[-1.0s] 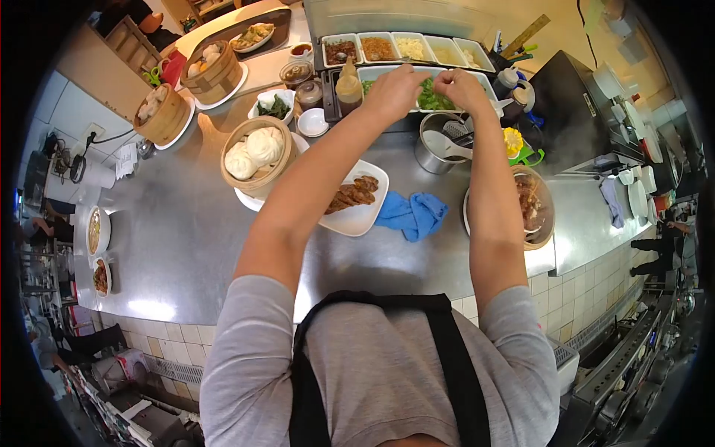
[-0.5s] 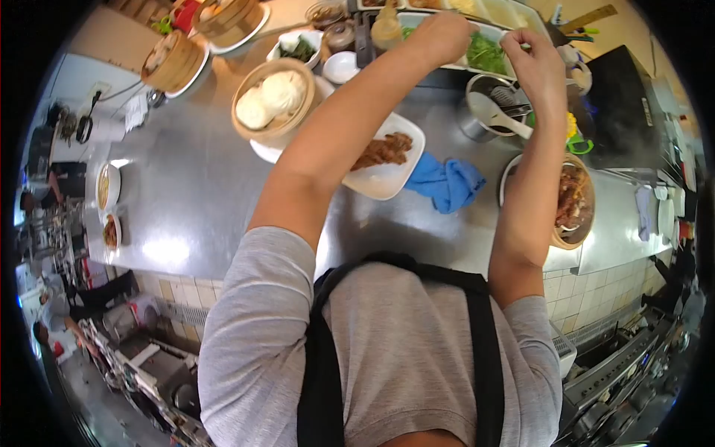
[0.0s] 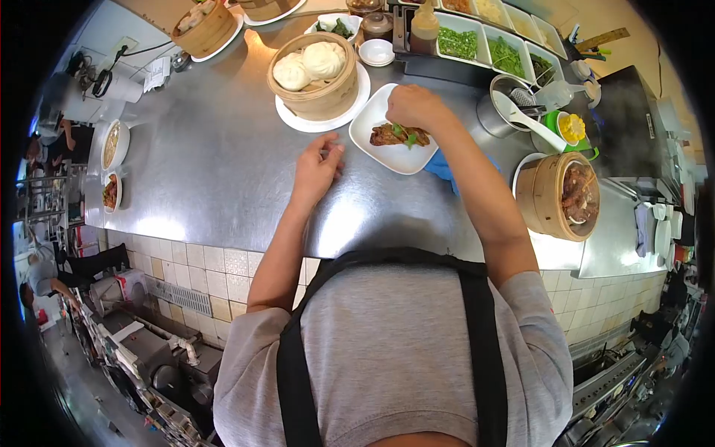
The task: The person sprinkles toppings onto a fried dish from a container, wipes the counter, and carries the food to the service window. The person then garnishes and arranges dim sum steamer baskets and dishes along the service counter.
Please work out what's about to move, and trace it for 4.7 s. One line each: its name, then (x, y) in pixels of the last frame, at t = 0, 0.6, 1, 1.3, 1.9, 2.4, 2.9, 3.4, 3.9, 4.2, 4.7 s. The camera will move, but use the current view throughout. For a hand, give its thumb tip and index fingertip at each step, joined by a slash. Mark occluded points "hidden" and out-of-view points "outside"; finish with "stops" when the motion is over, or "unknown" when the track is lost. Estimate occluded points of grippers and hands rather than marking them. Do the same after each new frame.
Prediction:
white square plate of fried meat: (395, 132) (378, 163) (235, 158) (232, 71) (243, 44) stops
blue cleaning cloth: (442, 169) (447, 162) (439, 170) (437, 174) (441, 183) stops
pinch of green herb garnish: (407, 135) (375, 160) (232, 158) (229, 74) (243, 44) stops
left hand: (341, 146)/(338, 138) (333, 171)/(344, 166) (205, 174)/(214, 170) (213, 90)/(219, 89) (235, 89)/(242, 83) (178, 166)/(160, 158) stops
right hand: (395, 112)/(399, 111) (456, 165)/(458, 153) (441, 181)/(447, 181) (435, 183)/(443, 190) (449, 167)/(453, 162) unknown

